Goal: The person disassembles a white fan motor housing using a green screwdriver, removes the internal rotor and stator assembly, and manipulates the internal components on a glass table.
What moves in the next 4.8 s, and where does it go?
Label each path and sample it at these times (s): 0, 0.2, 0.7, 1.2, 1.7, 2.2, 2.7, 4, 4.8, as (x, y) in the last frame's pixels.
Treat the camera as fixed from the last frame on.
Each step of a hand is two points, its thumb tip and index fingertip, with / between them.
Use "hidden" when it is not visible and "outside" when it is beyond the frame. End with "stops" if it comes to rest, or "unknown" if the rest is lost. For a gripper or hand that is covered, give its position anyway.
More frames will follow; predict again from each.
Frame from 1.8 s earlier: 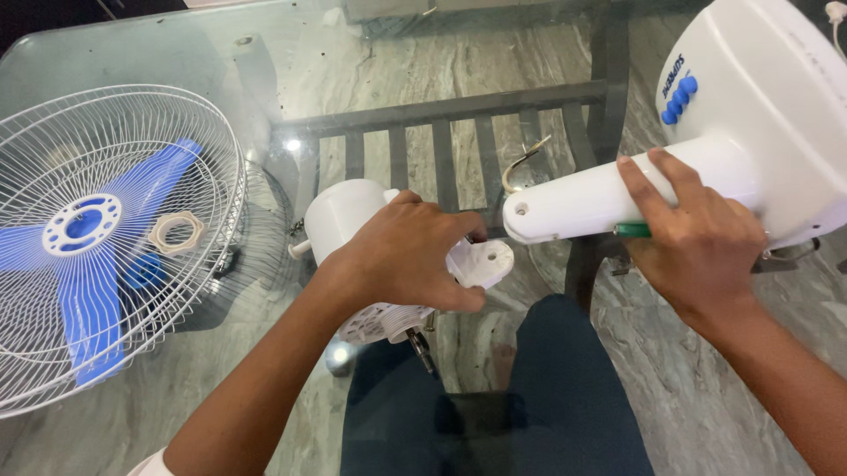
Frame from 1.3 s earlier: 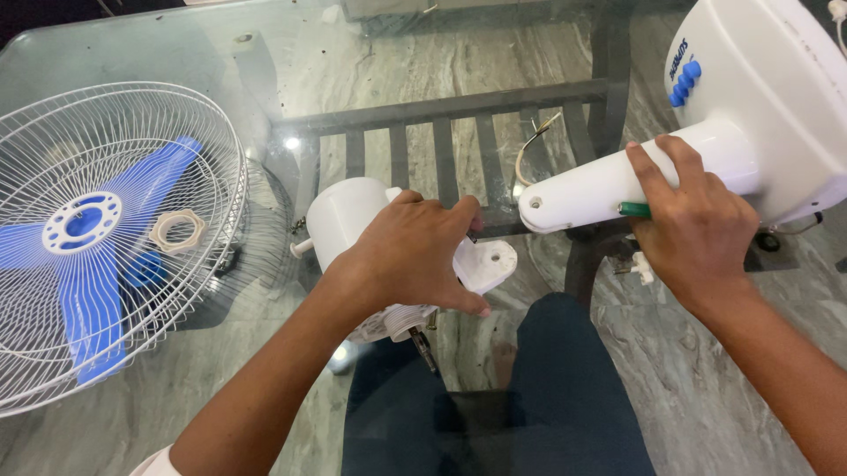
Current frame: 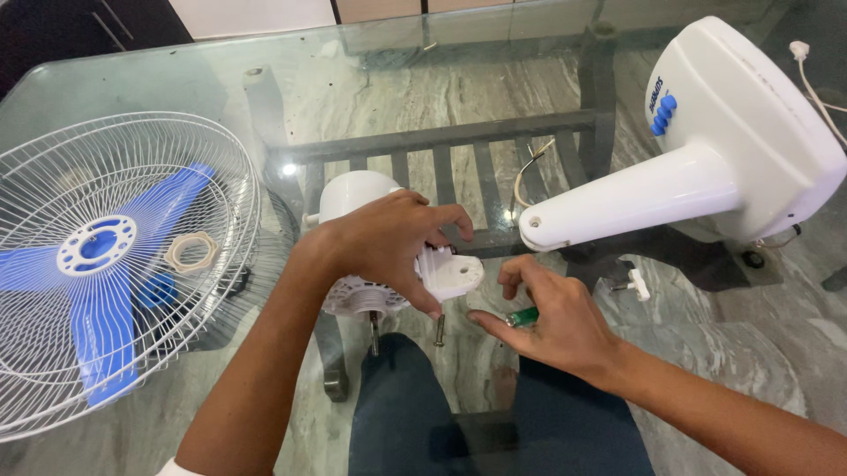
white fan motor housing: (365, 242) (366, 240) (378, 230) (380, 240) (376, 241) (375, 236) (378, 246) (373, 251) (348, 240)
green screwdriver: (525, 317) (510, 304) (525, 268) (508, 238) (490, 248) (500, 262) (509, 276) (452, 309) (406, 282)
left hand: (429, 319)/(464, 240) (434, 324)/(472, 236) (429, 320)/(428, 233) (380, 238)/(332, 210) (358, 242)/(363, 235) (359, 275)/(353, 205) (343, 272)/(365, 232) (316, 237)/(372, 239) (295, 226)/(362, 231)
right hand: (477, 319)/(500, 282) (474, 300)/(475, 252) (475, 264)/(476, 235) (470, 234)/(465, 221) (463, 239)/(455, 258) (456, 259)/(466, 277) (451, 276)/(456, 281) (378, 315)/(402, 292) (328, 280)/(358, 262)

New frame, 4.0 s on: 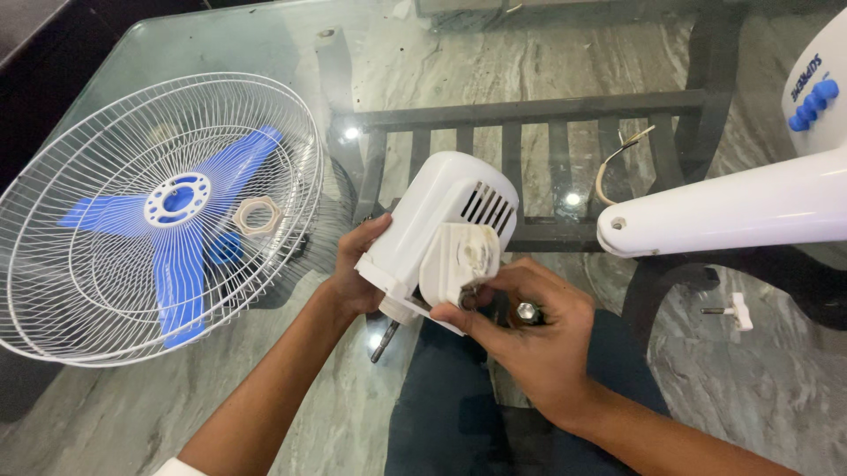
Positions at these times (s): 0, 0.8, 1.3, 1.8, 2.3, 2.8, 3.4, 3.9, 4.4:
white fan motor housing: (442, 238) (418, 225) (423, 232) (427, 234) (428, 254) (428, 240) (434, 210) (461, 213) (459, 222)
green screwdriver: (528, 315) (481, 281) (484, 297) (489, 316) (463, 391) (474, 361) (529, 253) (573, 246) (567, 256)
left hand: (383, 217)/(437, 223) (363, 204)/(429, 214) (368, 208)/(433, 223) (367, 216)/(434, 225) (366, 238)/(428, 234) (368, 229)/(432, 227) (396, 224)/(435, 204) (427, 219)/(438, 197) (419, 252)/(410, 187)
right hand: (446, 311)/(473, 289) (398, 270)/(431, 253) (397, 276)/(426, 264) (410, 291)/(446, 296) (388, 351)/(427, 350) (416, 326)/(460, 316) (502, 221)/(515, 222) (545, 218)/(544, 229) (540, 238)/(537, 263)

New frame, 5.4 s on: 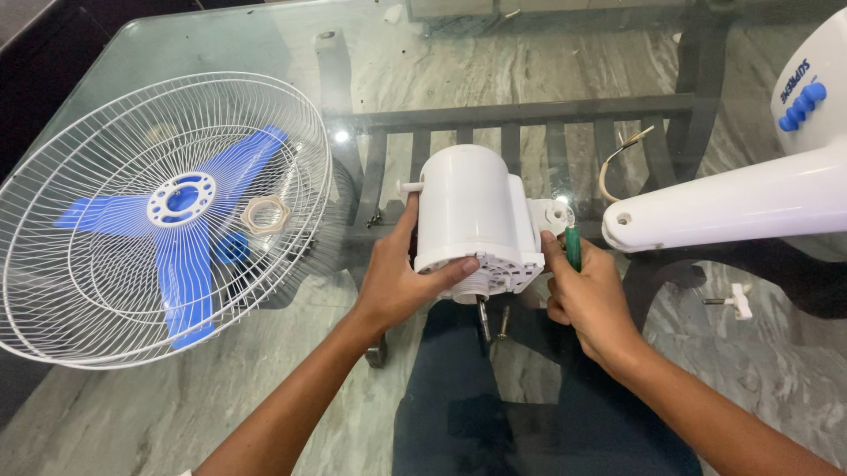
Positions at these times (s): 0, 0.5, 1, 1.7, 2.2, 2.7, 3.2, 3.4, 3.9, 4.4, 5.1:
white fan motor housing: (472, 219) (474, 218) (465, 216) (463, 196) (460, 194) (478, 211) (478, 216) (480, 214) (476, 213) (473, 205) (480, 212)
green screwdriver: (573, 249) (574, 250) (602, 238) (532, 260) (526, 265) (524, 301) (526, 300) (521, 303) (518, 309) (523, 292) (535, 299)
left hand: (476, 269)/(422, 188) (471, 266)/(424, 211) (452, 264)/(433, 193) (414, 219)/(412, 192) (483, 293)/(467, 204) (452, 274)/(441, 201) (451, 301)/(423, 178) (433, 286)/(413, 174) (418, 257)/(405, 220) (409, 242)/(398, 202) (414, 246)/(396, 224)
right hand: (547, 234)/(545, 267) (541, 239)/(556, 279) (563, 227)/(578, 251) (512, 266)/(509, 234) (512, 269)/(514, 239) (497, 283)/(509, 257) (497, 279)/(509, 255) (491, 281)/(507, 259) (488, 290)/(501, 261) (516, 274)/(505, 232) (499, 269)/(507, 232)

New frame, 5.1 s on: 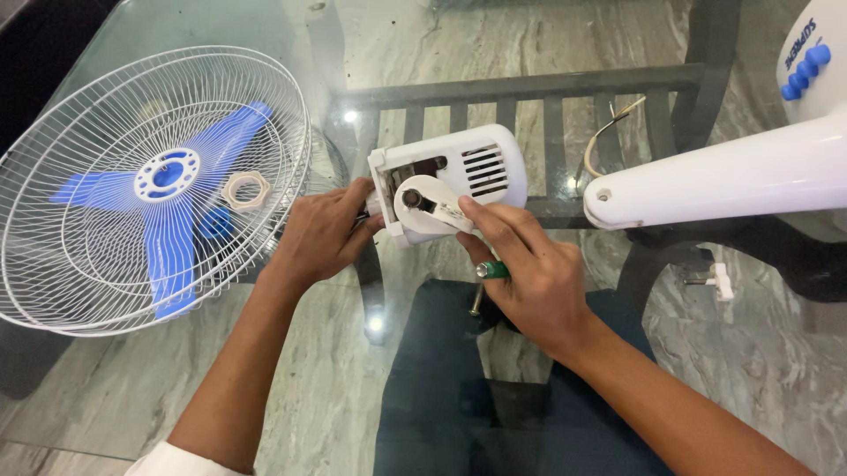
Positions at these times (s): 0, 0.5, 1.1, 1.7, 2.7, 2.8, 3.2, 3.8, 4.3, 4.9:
white fan motor housing: (447, 181) (447, 184) (441, 191) (448, 230) (456, 224) (458, 228) (458, 232) (456, 241) stops
green screwdriver: (494, 270) (498, 261) (525, 241) (536, 276) (556, 252) (568, 248) (561, 241) (561, 239) (561, 243) (556, 252)
left hand: (385, 218)/(368, 195) (388, 218)/(368, 193) (380, 221)/(368, 191) (384, 253)/(375, 222) (376, 237)/(374, 208) (376, 239)/(378, 208) (374, 242)/(379, 212) (373, 227)/(370, 168) (363, 215)/(375, 184) (371, 229)/(376, 186)
right hand: (461, 239)/(464, 199) (463, 238)/(470, 195) (460, 241)/(506, 183) (472, 278)/(513, 231) (486, 273)/(517, 183) (489, 275)/(530, 181) (490, 295)/(519, 166) (494, 286)/(514, 176) (491, 278)/(510, 173) (490, 288)/(509, 177)

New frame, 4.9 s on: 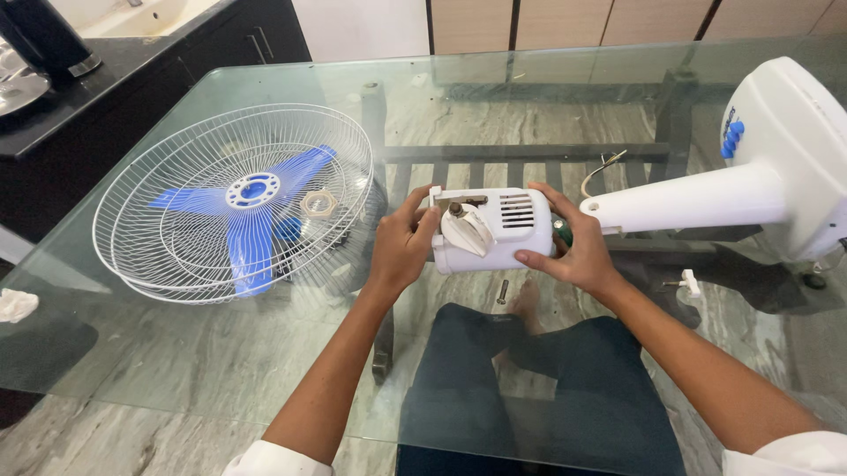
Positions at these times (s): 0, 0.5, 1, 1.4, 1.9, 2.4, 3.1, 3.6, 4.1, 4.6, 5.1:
white fan motor housing: (491, 229) (487, 226) (486, 228) (484, 221) (485, 221) (485, 217) (508, 221) (513, 219) (507, 221) (512, 217) (507, 223)
green screwdriver: (562, 233) (558, 235) (558, 238) (546, 246) (546, 246) (550, 239) (578, 227) (583, 217) (578, 219) (584, 209) (579, 227)
left hand: (435, 210)/(438, 186) (434, 212)/(440, 198) (434, 215)/(434, 194) (445, 215)/(435, 178) (436, 205)/(434, 174) (440, 204)/(435, 173) (457, 235)/(440, 177) (472, 239)/(445, 171) (459, 239)/(445, 170) (463, 245)/(453, 173) (474, 243)/(457, 188)
right hand: (516, 259)/(530, 183) (514, 265)/(526, 184) (510, 270)/(525, 188) (513, 265)/(531, 186) (510, 266)/(531, 187) (509, 263)/(532, 184) (542, 221)/(548, 186) (558, 204)/(556, 194) (551, 206)/(548, 200) (563, 194)/(572, 229) (550, 212)/(552, 195)

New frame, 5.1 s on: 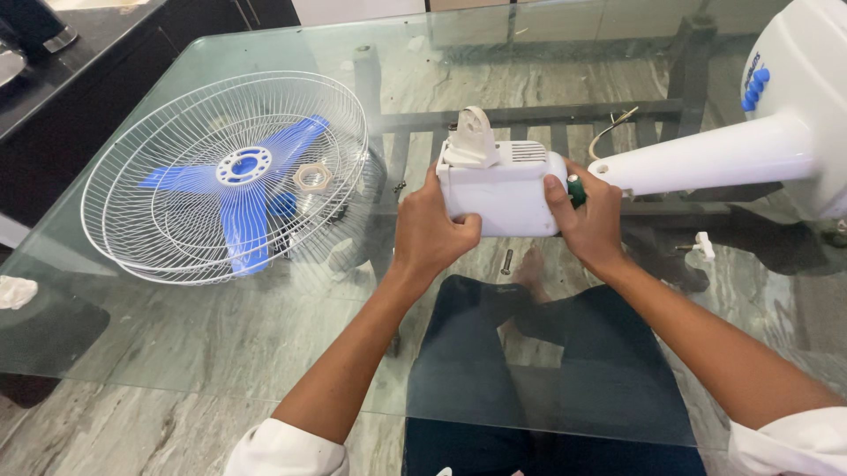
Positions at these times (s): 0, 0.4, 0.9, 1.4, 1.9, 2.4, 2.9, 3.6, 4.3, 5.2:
white fan motor housing: (502, 190) (498, 188) (497, 188) (496, 188) (496, 187) (491, 181) (490, 183) (487, 194) (486, 177) (500, 181)
green screwdriver: (577, 192) (572, 188) (571, 189) (570, 189) (570, 190) (567, 183) (569, 180) (564, 192) (547, 225) (534, 240)
left hand: (466, 213)/(448, 155) (460, 211)/(438, 158) (439, 196)/(443, 148) (426, 173)/(440, 155) (430, 178)/(440, 150) (458, 200)/(432, 151) (459, 215)/(424, 162) (463, 240)/(428, 147) (468, 226)/(422, 135) (476, 230)/(436, 139)
right hand: (546, 176)/(549, 159) (541, 174)/(545, 153) (542, 176)/(546, 153) (540, 176)/(544, 153) (540, 177)/(544, 154) (527, 219)/(540, 151) (535, 212)/(543, 153) (524, 243)/(535, 156) (499, 240)/(517, 191) (510, 220)/(497, 196)

